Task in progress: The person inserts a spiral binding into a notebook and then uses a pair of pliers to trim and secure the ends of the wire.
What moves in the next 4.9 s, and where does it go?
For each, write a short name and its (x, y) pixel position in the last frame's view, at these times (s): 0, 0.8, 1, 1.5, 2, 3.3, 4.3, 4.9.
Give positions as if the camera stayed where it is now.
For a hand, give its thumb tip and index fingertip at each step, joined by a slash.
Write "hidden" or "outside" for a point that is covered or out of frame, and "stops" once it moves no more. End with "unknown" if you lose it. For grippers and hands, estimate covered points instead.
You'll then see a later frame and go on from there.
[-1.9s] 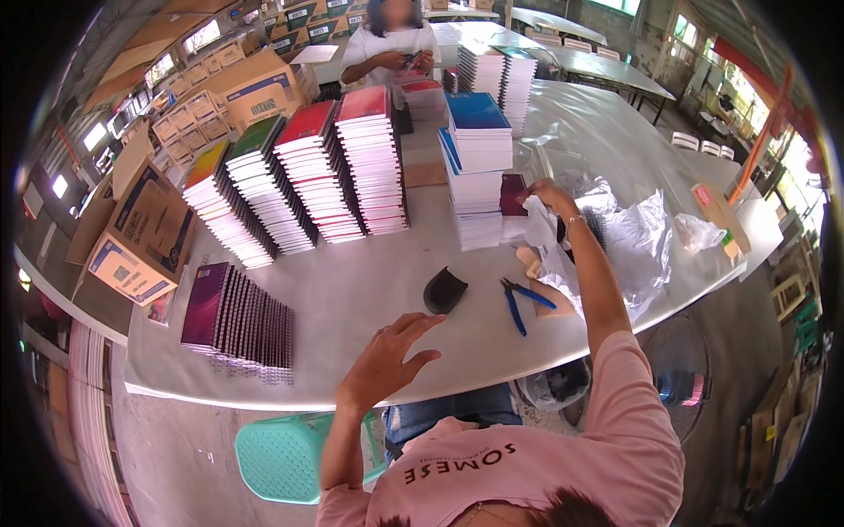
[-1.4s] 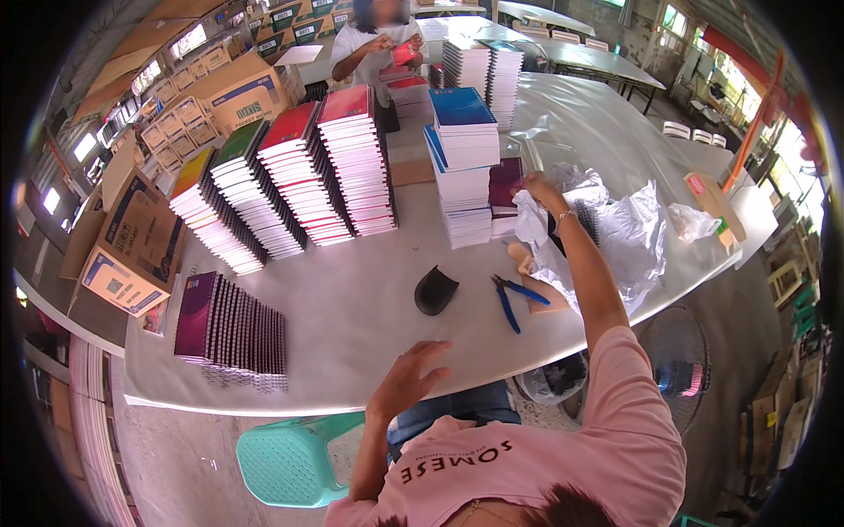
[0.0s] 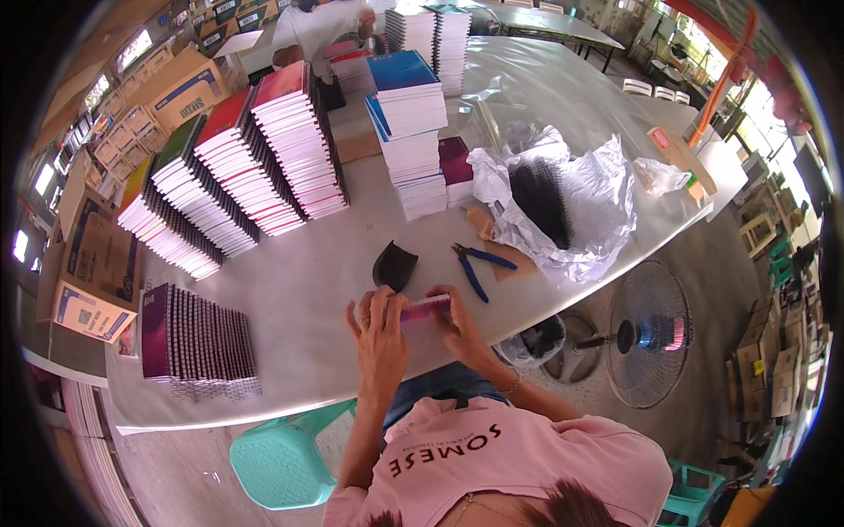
purple notebook: (419, 310) (394, 315) (375, 319) (365, 326) (367, 324) (366, 319) (364, 325) (362, 326)
black spiral binding coil: hidden hidden hidden hidden (424, 296) (423, 288) (431, 318) (412, 323)
black curved rubber pad: (394, 266) (394, 266) (394, 266) (394, 266) (394, 266) (394, 266) (403, 285) (389, 304)
left hand: (393, 323)/(404, 298) (432, 306)/(411, 303) (412, 309)/(392, 307) (403, 313)/(383, 314) (406, 313)/(385, 314) (378, 312)/(349, 296) (385, 328)/(332, 309) (386, 330)/(321, 298)
right hand: (433, 315)/(430, 292) (565, 217)/(569, 217) (567, 211)/(573, 212) (543, 210)/(540, 202) (416, 306)/(415, 293) (404, 297)/(404, 291) (428, 290)/(405, 284) (410, 327)/(399, 306)

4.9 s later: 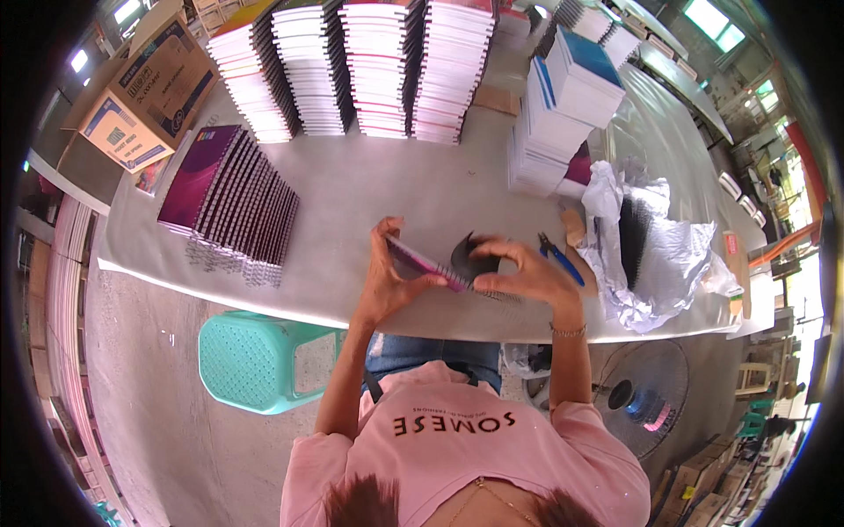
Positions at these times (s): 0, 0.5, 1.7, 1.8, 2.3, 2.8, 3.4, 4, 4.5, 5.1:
purple notebook: (425, 265) (421, 262) (433, 272) (431, 273) (440, 273) (461, 259) (469, 260) (468, 270) (471, 273) (465, 267)
black spiral binding coil: (476, 286) (477, 300) (455, 281) (452, 283) (455, 275) (471, 249) (474, 244) (472, 248) (475, 252) (462, 252)
black curved rubber pad: (472, 258) (469, 275) (453, 248) (458, 243) (454, 250) (499, 206) stops
blue-handled pliers: (557, 256) (557, 256) (557, 256) (557, 256) (557, 256) (551, 256) (455, 286) (467, 285) (455, 297) (451, 311)
left hand: (447, 280)/(397, 217) (449, 285)/(400, 214) (450, 292)/(418, 224) (449, 291)/(418, 226) (449, 284)/(424, 227) (440, 256)/(427, 240) (435, 263)/(431, 253) (438, 266)/(433, 254) (434, 273)/(435, 262) (432, 282)/(434, 263)
right hand: (479, 290)/(472, 264) (484, 291)/(467, 260) (453, 277)/(454, 247) (451, 275)/(454, 246) (454, 273)/(455, 248) (536, 270)/(559, 246) (447, 318)/(465, 274) (454, 312)/(475, 271) (448, 326)/(464, 282) (449, 335)/(459, 292)

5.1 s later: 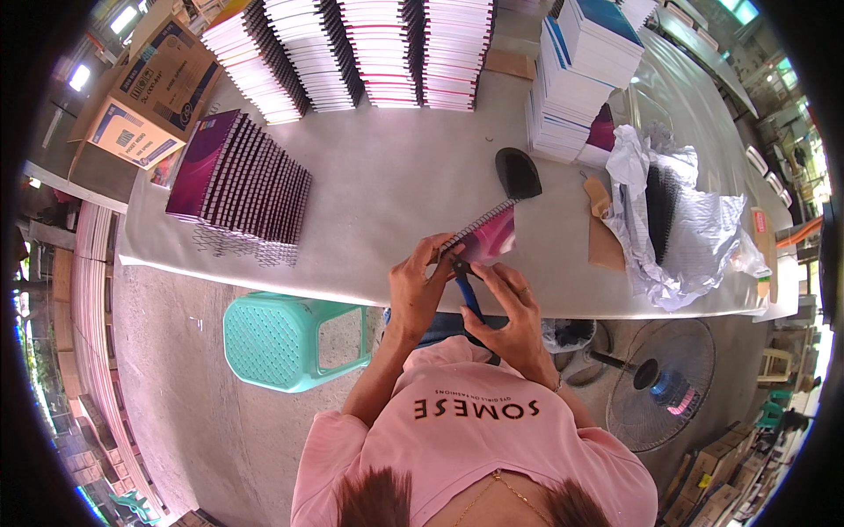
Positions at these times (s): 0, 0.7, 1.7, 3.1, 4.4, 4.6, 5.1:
purple notebook: (483, 238) (479, 239) (202, 160) stops
black spiral binding coil: (477, 223) (470, 226) (177, 145) (173, 157) hidden hidden hidden
blue-handled pliers: (467, 286) (485, 296) (574, 239) stops
left hand: (449, 255)/(450, 235) (450, 254)/(444, 235) (173, 183)/(177, 181) (336, 242)/(338, 239) (397, 263)/(406, 258) (400, 262)/(408, 257) (406, 261)/(413, 255)
right hand: (468, 310)/(477, 264) (502, 287)/(481, 276) (607, 201)/(612, 187) (592, 132)/(602, 134) (605, 135)/(601, 131) (610, 131)/(605, 131) (601, 134)/(608, 140)

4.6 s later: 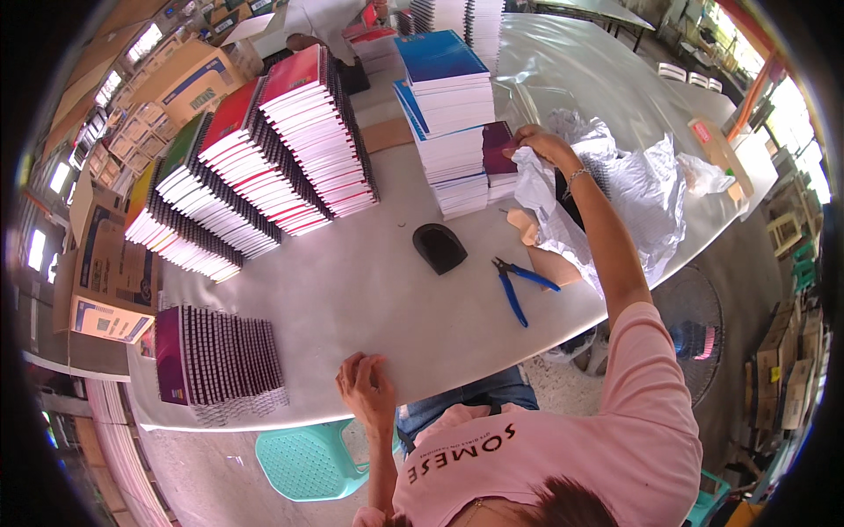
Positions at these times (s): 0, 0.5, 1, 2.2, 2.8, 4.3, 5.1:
purple notebook: (498, 148) (504, 147) (496, 142) (495, 138) (500, 134) (457, 311) (405, 343)
right hand: (513, 145)/(509, 147) (506, 152)/(516, 152) (492, 152)/(504, 147) (498, 147)/(506, 142) (504, 142)/(506, 128) (483, 316)/(480, 277) (606, 224)/(615, 221)

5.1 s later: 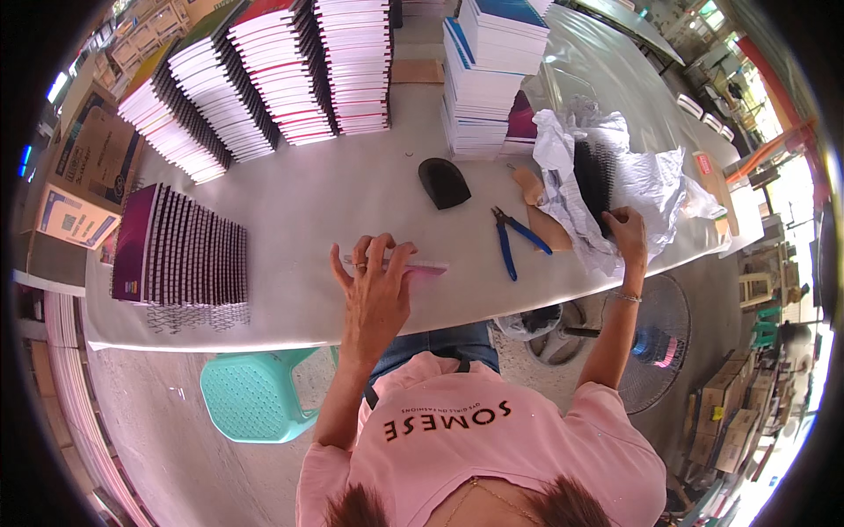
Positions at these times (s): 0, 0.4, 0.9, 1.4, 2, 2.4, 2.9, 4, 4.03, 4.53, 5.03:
black spiral binding coil: (608, 204) (627, 182) (627, 183) (644, 181) (637, 178) (640, 176) (643, 175) (643, 175) (643, 175) (647, 176) (652, 176)
left hand: (409, 276)/(408, 256) (453, 270)/(419, 256) (450, 259)/(420, 250) (449, 260)/(418, 248) (447, 262)/(416, 249) stops
right hand: (605, 212)/(613, 213) (640, 198)/(643, 194) (637, 201)/(641, 197) (656, 215)/(661, 211) (658, 203)/(660, 189) (667, 201)/(665, 190) (668, 200)/(667, 185) (660, 198)/(666, 186) (659, 198)/(666, 186) (667, 202)/(672, 198) (659, 198)/(667, 185)

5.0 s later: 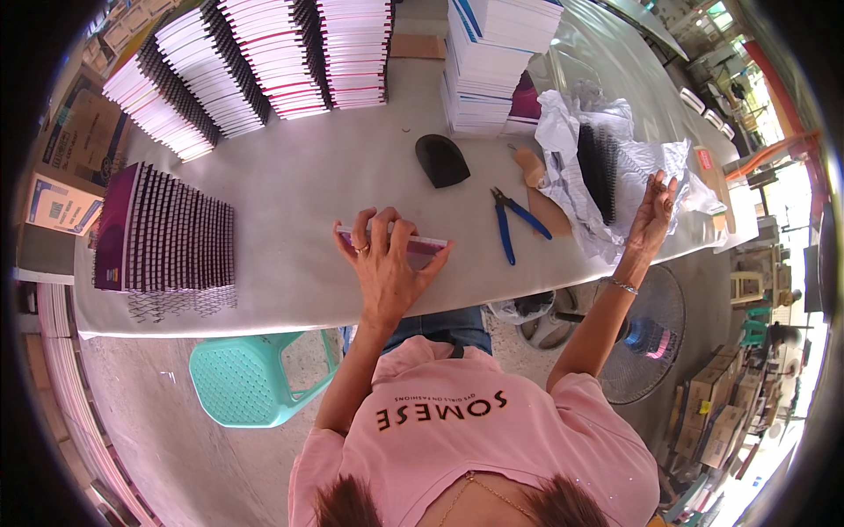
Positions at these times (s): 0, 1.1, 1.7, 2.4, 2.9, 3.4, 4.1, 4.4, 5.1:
purple notebook: (394, 242) (395, 240) (394, 241) (396, 238) (381, 247) (381, 247) (382, 249) (385, 248) (377, 246)
black spiral binding coil: (654, 166) (481, 236) (481, 246) (494, 233) (468, 258) (455, 261) (458, 272) (465, 275) (442, 268)
black curved rubber pad: (442, 161) (442, 161) (442, 161) (442, 161) (442, 161) (428, 188) (442, 212) (457, 230) (430, 243)
left hand: (438, 246)/(411, 233) (437, 245)/(410, 231) (437, 248)/(410, 232) (408, 241)/(371, 216) (403, 255)/(359, 230) (401, 257)/(353, 224) (400, 259)/(353, 227) (406, 261)/(351, 212) (409, 265)/(342, 203)
right hand: (661, 189)/(669, 177) (471, 240)/(466, 224) (464, 251)/(457, 238) (456, 234)/(454, 221) (441, 224)/(440, 203) (437, 218)/(433, 182) (440, 244)/(448, 204) (470, 263)/(447, 227) (444, 278)/(427, 241)

